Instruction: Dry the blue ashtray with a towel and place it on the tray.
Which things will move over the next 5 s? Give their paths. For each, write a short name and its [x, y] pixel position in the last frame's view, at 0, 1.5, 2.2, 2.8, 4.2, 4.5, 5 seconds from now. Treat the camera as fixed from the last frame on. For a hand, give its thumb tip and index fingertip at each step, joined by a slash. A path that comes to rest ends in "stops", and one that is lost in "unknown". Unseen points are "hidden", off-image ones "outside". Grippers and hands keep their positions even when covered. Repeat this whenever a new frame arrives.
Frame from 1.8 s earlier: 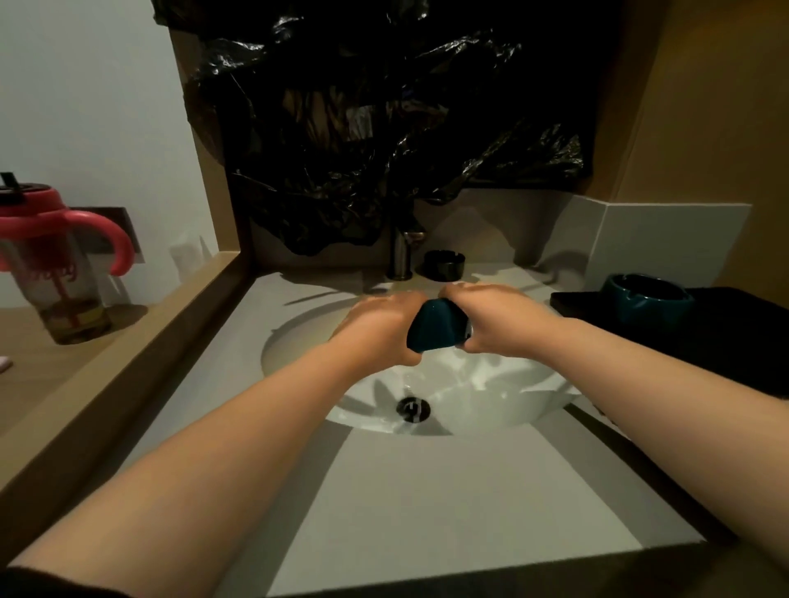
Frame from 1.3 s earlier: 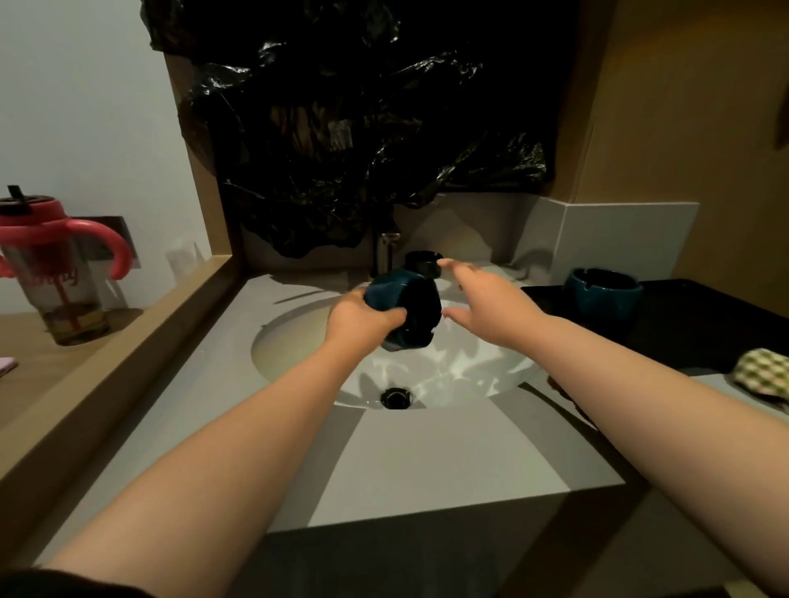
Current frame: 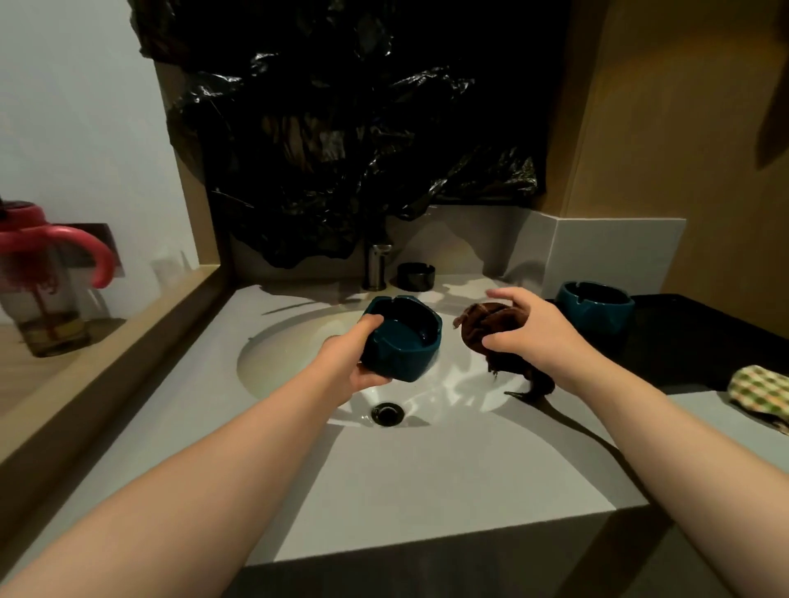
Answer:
blue hexagonal ceramic ashtray: [401, 337] [401, 345] [379, 335] [380, 324] [373, 322] [385, 314] [380, 309]
dark brown towel: [499, 339] [471, 304] [408, 327] [427, 322] [407, 326] [435, 315] [433, 308]
left hand: [384, 319]/[376, 330] [396, 361]/[395, 313] [382, 350]/[379, 309] [381, 339]/[361, 295] [384, 336]/[369, 295] [391, 334]/[371, 293] [390, 333]/[367, 294]
right hand: [477, 339]/[478, 292] [460, 295]/[439, 267] [396, 334]/[382, 316] [412, 320]/[397, 303] [391, 312]/[382, 310] [419, 296]/[408, 288] [418, 290]/[404, 285]

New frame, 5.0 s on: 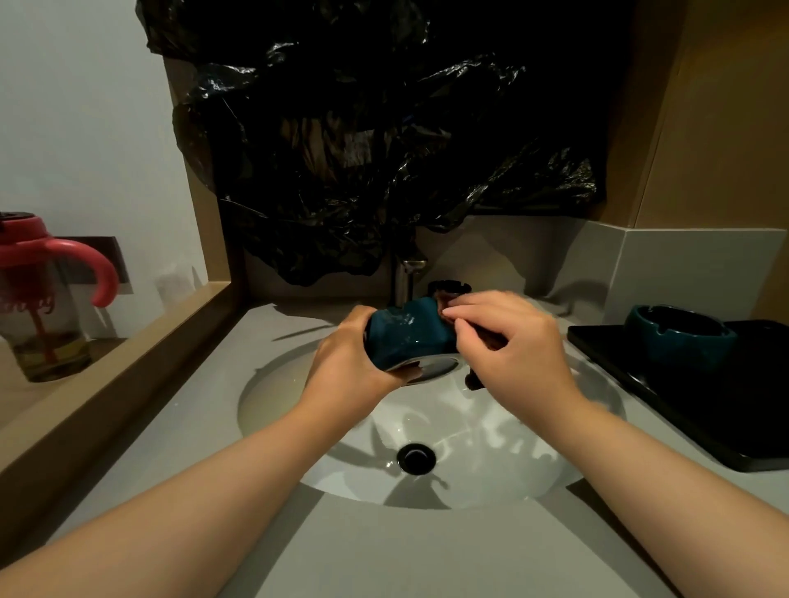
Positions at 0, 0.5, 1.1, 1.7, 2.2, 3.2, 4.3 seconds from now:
blue hexagonal ceramic ashtray: [412, 339] [418, 369] [428, 355] [428, 362] [427, 342] [441, 355] [419, 365]
dark brown towel: [482, 340] [464, 354] [499, 351] [487, 336] [536, 397] [531, 413] [447, 344]
left hand: [425, 369]/[396, 320] [429, 376]/[399, 341] [432, 365]/[401, 331] [441, 389]/[415, 325] [426, 369]/[397, 321] [428, 377]/[418, 296] [413, 378]/[408, 328]
right hand: [462, 317]/[444, 309] [440, 343]/[426, 335] [482, 320]/[464, 307] [466, 317]/[443, 313] [480, 350]/[469, 326] [456, 368]/[452, 320] [430, 344]/[416, 324]

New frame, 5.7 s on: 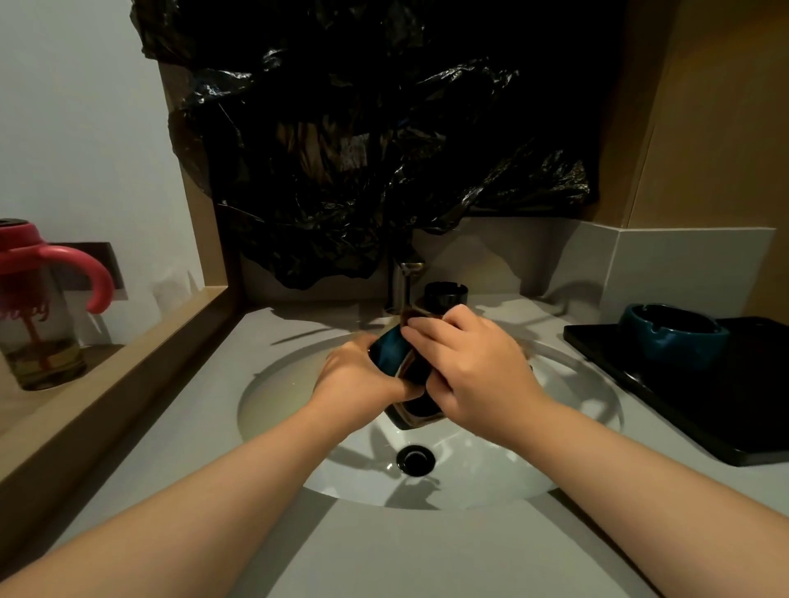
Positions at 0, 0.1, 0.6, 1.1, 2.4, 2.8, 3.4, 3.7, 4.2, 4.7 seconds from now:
blue hexagonal ceramic ashtray: [404, 370] [415, 369] [423, 362] [426, 350] [441, 362] [441, 370] [423, 374] [419, 363] [419, 377] [412, 366]
dark brown towel: [422, 360] [454, 355] [499, 404] [493, 399] [537, 425] [513, 361] [445, 361] [495, 415] [484, 423] [479, 429]
left hand: [424, 382]/[401, 348] [423, 381]/[400, 351] [424, 383]/[399, 339] [428, 375]/[408, 327] [426, 381]/[422, 323] [421, 391]/[420, 345] [424, 389]/[412, 340] [418, 378]/[399, 331] [424, 384]/[404, 350] [428, 384]/[406, 338]
right hand: [434, 367]/[415, 334] [455, 356]/[434, 325] [477, 335]/[455, 306] [474, 327]/[440, 306] [454, 374]/[448, 325] [464, 306]/[473, 296] [440, 345]/[424, 337] [456, 331]/[438, 321] [442, 342]/[427, 330] [439, 334]/[422, 328]

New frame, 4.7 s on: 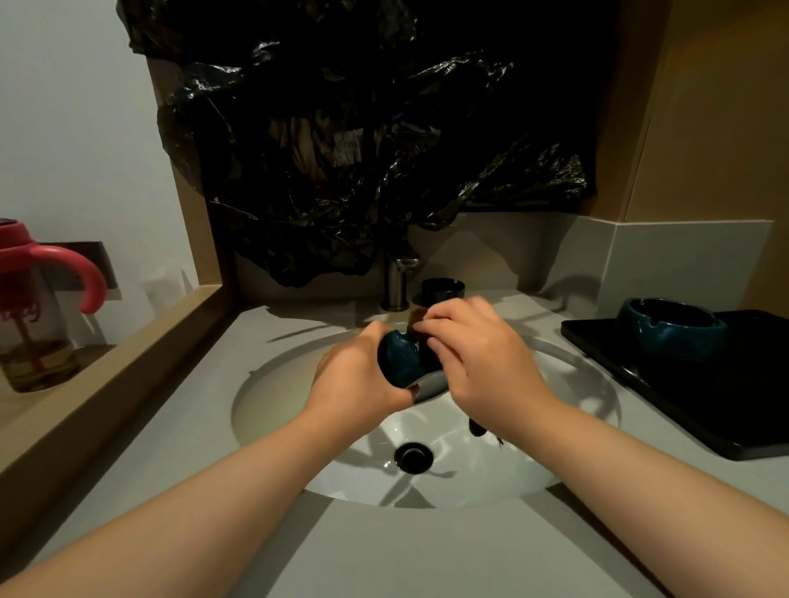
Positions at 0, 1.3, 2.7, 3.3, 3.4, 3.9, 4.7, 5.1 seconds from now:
blue hexagonal ceramic ashtray: [408, 363] [439, 353] [410, 368] [418, 347] [422, 343] [417, 346] [448, 399] [446, 416]
dark brown towel: [476, 425] [532, 410] [458, 415] [471, 389] [480, 380] [487, 390] [505, 363] [504, 391]
left hand: [424, 381]/[402, 334] [434, 389]/[416, 331] [421, 382]/[405, 337] [427, 372]/[406, 321] [426, 369]/[401, 324] [412, 355]/[394, 338] [436, 390]/[424, 396] [438, 401]/[426, 403]
right hand: [434, 330]/[418, 324] [455, 378]/[442, 324] [427, 336]/[412, 324] [460, 305]/[437, 306] [479, 305]/[454, 305] [466, 321]/[449, 328] [464, 315]/[457, 298] [453, 352]/[433, 349]

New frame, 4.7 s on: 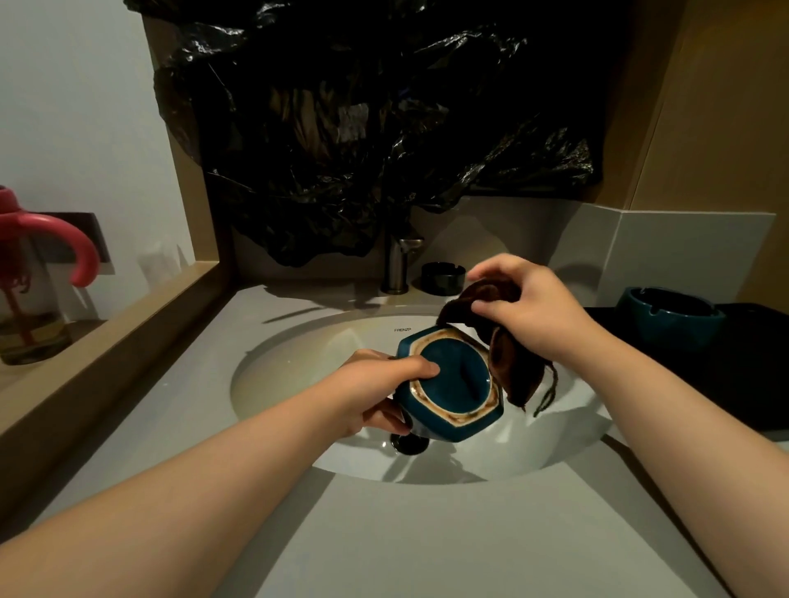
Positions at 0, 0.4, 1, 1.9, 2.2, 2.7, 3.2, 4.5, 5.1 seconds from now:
blue hexagonal ceramic ashtray: [449, 381] [447, 398] [437, 410] [426, 357] [431, 357] [402, 324] [382, 321] [447, 401] [440, 381]
dark brown towel: [508, 345] [506, 374] [477, 393] [526, 380] [514, 375] [498, 380] [471, 412] [565, 407] [500, 371]
left hand: [437, 371]/[425, 378] [439, 382]/[426, 385] [435, 385]/[423, 379] [416, 351]/[409, 356] [419, 348]/[412, 350] [393, 318]/[388, 327] [380, 313]/[377, 330] [441, 408]/[442, 355] [429, 366]/[427, 358]
right hand: [469, 297]/[462, 279] [456, 334]/[436, 330] [433, 350]/[404, 344] [469, 328]/[450, 320] [465, 319]/[444, 310] [455, 312]/[435, 298] [421, 350]/[405, 327] [460, 405]/[458, 377] [446, 295]/[444, 289]

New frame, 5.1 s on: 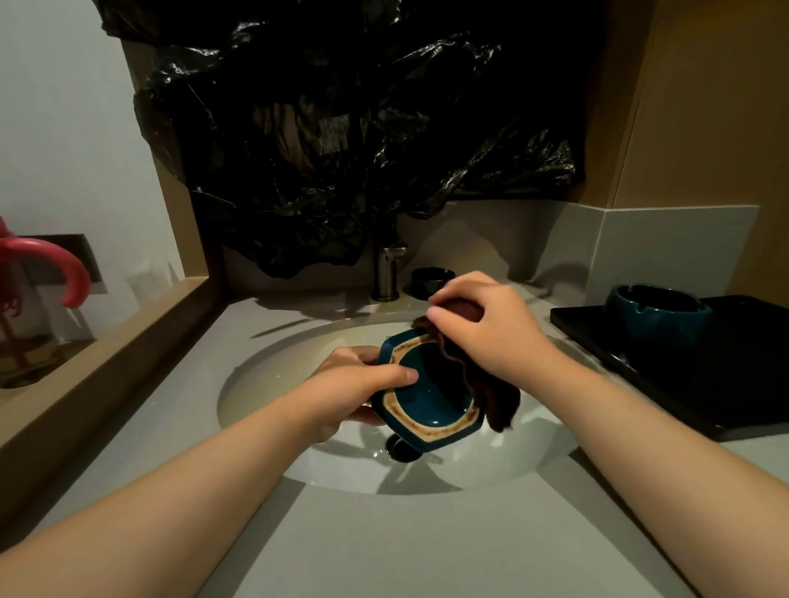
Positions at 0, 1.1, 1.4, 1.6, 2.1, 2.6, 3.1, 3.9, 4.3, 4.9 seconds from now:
blue hexagonal ceramic ashtray: [427, 388] [414, 362] [429, 384] [423, 394] [423, 384] [400, 356] [386, 338] [399, 341] [407, 349] [403, 345]
dark brown towel: [485, 376] [502, 375] [491, 395] [479, 407] [510, 401] [501, 421] [453, 421] [482, 384] [500, 400] [519, 381]
left hand: [415, 374]/[413, 366] [404, 351]/[398, 355] [417, 366]/[408, 376] [415, 370]/[407, 384] [411, 369]/[402, 380] [396, 343]/[387, 353] [386, 326]/[377, 341] [389, 329]/[382, 342] [399, 337]/[390, 344] [401, 345]/[375, 310]
right hand: [428, 302]/[427, 296] [445, 314]/[437, 280] [436, 342]/[417, 330] [415, 353]/[395, 323] [443, 355]/[423, 354] [429, 377]/[407, 366] [393, 357]/[394, 345] [439, 322]/[428, 311] [443, 336]/[424, 334] [508, 330]/[497, 325]

